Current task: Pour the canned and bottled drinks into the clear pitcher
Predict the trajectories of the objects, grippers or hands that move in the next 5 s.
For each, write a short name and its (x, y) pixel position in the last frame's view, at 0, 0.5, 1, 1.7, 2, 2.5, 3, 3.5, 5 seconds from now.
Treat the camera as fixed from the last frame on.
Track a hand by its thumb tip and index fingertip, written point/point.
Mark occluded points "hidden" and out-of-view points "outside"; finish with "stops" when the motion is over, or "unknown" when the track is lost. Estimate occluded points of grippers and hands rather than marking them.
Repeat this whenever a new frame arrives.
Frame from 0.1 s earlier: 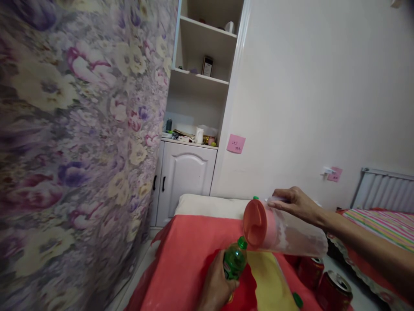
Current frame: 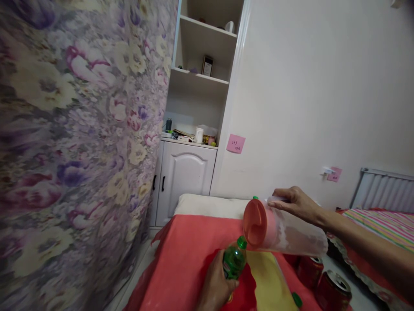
clear plastic pitcher: (287, 232) (288, 229) (287, 229) (287, 229) (287, 229) (287, 229) (287, 229) (286, 229) (283, 246)
orange pitcher lid: (255, 223) (255, 222) (255, 222) (255, 221) (255, 221) (255, 221) (254, 221) (254, 221) (267, 215)
left hand: (233, 287)/(233, 257) (232, 287)/(233, 258) (233, 287)/(233, 258) (233, 287)/(234, 257) (232, 286)/(233, 257) (232, 287)/(233, 258) (233, 287)/(233, 258) (233, 287)/(234, 258) (234, 276)/(232, 249)
right hand: (268, 202)/(282, 209) (269, 202)/(283, 208) (269, 201)/(282, 208) (268, 201)/(278, 208) (268, 201)/(281, 208) (267, 201)/(277, 207) (268, 202)/(274, 207) (267, 201)/(275, 208) (292, 211)/(295, 223)

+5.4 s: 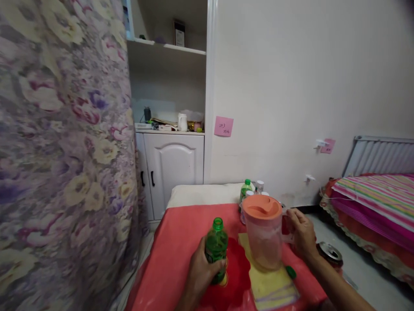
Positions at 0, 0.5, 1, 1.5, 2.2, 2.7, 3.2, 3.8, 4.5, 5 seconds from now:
green plastic bottle: (217, 249) (218, 246) (218, 246) (219, 245) (222, 251) (222, 253) (223, 254) (224, 255) (225, 257) (225, 259)
green bottle cap: (291, 272) (291, 272) (291, 272) (291, 272) (272, 262) (253, 251) (241, 232) (237, 226) (230, 230) (230, 231)
orange pitcher lid: (262, 207) (267, 211) stops
left hand: (224, 259)/(217, 237) (225, 256)/(217, 237) (227, 254)/(217, 238) (228, 253)/(218, 235) (229, 261)/(222, 239) (231, 266)/(224, 240) (232, 269)/(227, 242) unknown
right hand: (287, 209)/(289, 222) (289, 220)/(288, 228) (287, 233)/(284, 226) (292, 264)/(289, 258) (296, 272)/(290, 269) (253, 259)/(248, 245) (240, 240)/(237, 229) (231, 234)/(231, 225) (231, 239)/(223, 230) (235, 232)/(221, 237)

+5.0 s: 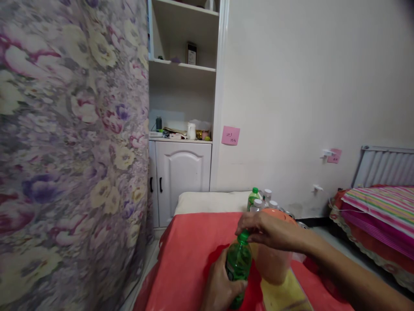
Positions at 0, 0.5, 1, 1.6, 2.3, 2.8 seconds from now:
right hand: (248, 237)/(235, 241) (236, 241)/(244, 237) (243, 240)/(234, 237) (240, 241)/(240, 236) (236, 241)/(240, 240) (239, 238)/(240, 240)

